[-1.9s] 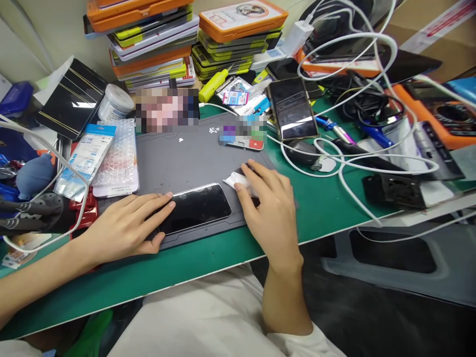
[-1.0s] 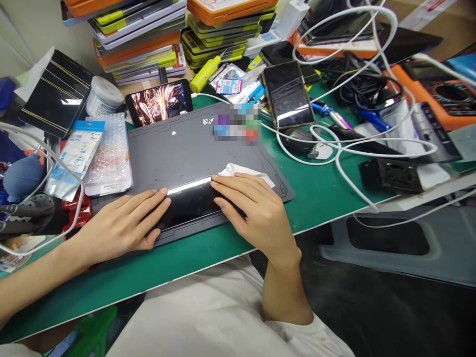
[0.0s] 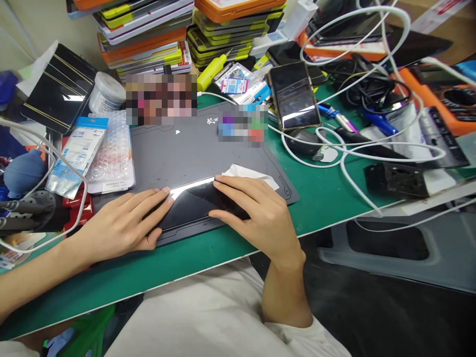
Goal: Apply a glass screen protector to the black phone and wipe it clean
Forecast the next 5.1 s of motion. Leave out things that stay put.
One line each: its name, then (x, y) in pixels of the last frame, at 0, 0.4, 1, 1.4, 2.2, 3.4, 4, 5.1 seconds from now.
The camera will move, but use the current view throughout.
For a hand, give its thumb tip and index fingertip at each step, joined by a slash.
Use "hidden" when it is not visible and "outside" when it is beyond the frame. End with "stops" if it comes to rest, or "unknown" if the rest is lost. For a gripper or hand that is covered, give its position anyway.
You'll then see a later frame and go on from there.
left hand: (156, 223)/(177, 201) (155, 223)/(177, 201) (155, 223)/(174, 201) (162, 226)/(174, 200) (159, 223)/(172, 200) (164, 230)/(172, 204) stops
right hand: (208, 206)/(209, 186) (207, 208)/(211, 186) (209, 207)/(210, 185) (208, 210)/(212, 184) (211, 207)/(221, 169) (209, 209)/(217, 175) (210, 209)/(213, 174) (211, 209)/(211, 176)

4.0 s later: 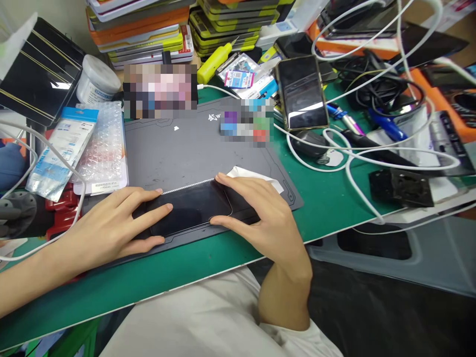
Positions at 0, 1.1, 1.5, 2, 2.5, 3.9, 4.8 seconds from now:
left hand: (158, 235)/(169, 209) (160, 236)/(169, 209) (160, 238)/(171, 210) (159, 236)/(168, 209) (164, 238)/(164, 199) (165, 238)/(167, 200) (160, 232)/(165, 192)

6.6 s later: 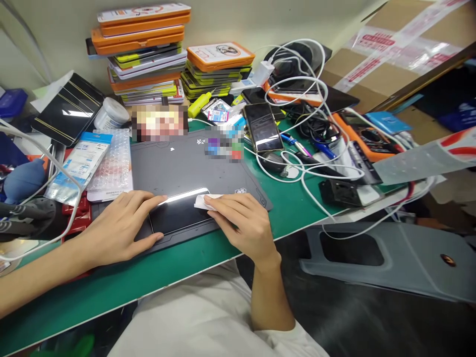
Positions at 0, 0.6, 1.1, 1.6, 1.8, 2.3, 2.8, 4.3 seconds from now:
white cleaning wipe: (204, 201) (201, 203) (173, 211) (156, 217) (188, 207) (184, 218) (192, 215) (161, 209)
left hand: (160, 229)/(165, 200) (162, 231)/(165, 198) (163, 231)/(165, 196) (160, 231)/(170, 193) (163, 232)/(170, 194) (148, 218)/(167, 190) (144, 216)/(167, 187) (146, 216)/(165, 192)
right hand: (212, 207)/(203, 202) (204, 211)/(194, 210) (173, 225)/(165, 218) (161, 231)/(150, 223) (200, 222)/(180, 213) (193, 239)/(172, 225) (205, 233)/(182, 221) (173, 228)/(156, 212)

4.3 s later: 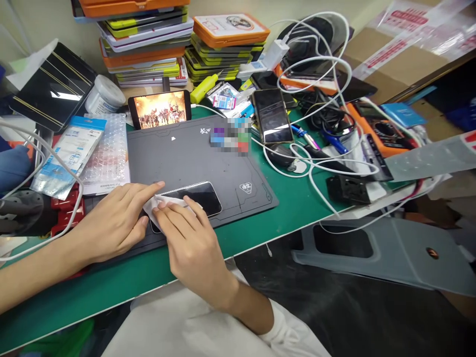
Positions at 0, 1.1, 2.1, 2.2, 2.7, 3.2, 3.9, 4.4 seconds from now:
white cleaning wipe: (160, 204) (186, 193) (187, 193) (168, 199) (193, 196) (226, 194) (232, 192) (234, 184)
left hand: (144, 212)/(164, 186) (144, 210)/(168, 183) (139, 205)/(163, 185) (136, 203)/(161, 182) (156, 220)/(168, 193) (164, 228)/(162, 188) (162, 230)/(164, 202) (160, 226)/(165, 201)
right hand: (172, 225)/(155, 208) (200, 207)/(181, 189) (185, 214)/(180, 195) (164, 221)/(161, 201) (198, 200)/(187, 196) (239, 184)/(224, 175) (250, 188)/(249, 187) (250, 188)/(272, 191)

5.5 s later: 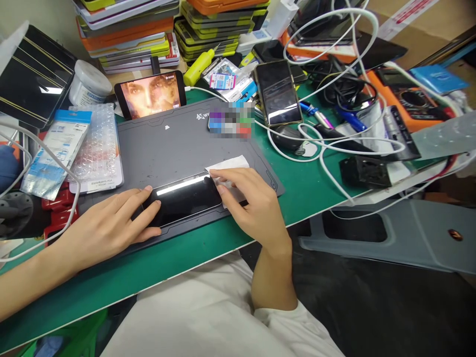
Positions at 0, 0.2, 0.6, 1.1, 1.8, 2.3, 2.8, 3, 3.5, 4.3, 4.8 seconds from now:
right hand: (221, 186)/(205, 175) (222, 185)/(205, 177) (222, 184)/(204, 181) (222, 185)/(203, 182) (220, 186)/(204, 181) (206, 195)/(204, 170) (196, 209)/(202, 167) (196, 211)/(202, 169) (197, 208)/(201, 170) (197, 209)/(201, 172) (199, 203)/(202, 171)

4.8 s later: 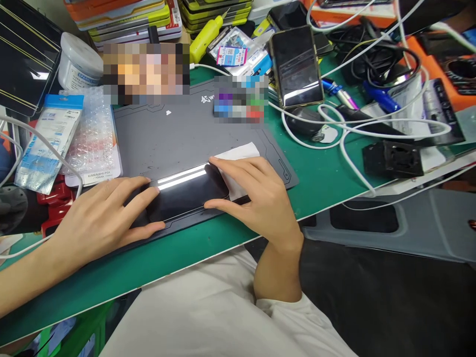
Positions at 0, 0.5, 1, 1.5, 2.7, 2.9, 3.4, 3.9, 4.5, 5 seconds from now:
left hand: (160, 221)/(156, 193) (159, 220)/(157, 191) (158, 218)/(158, 189) (157, 217)/(159, 189) (159, 218)/(161, 178) (159, 218)/(160, 178) (160, 218)/(162, 184) (160, 219)/(163, 184) (160, 219)/(163, 181) (163, 221)/(159, 181)
right hand: (202, 196)/(205, 161) (203, 195)/(206, 159) (204, 194)/(207, 158) (203, 193)/(207, 157) (213, 188)/(218, 148) (221, 183)/(217, 151) (218, 184)/(215, 152) (215, 187)/(217, 143) (214, 186)/(213, 148) (214, 187)/(212, 152)

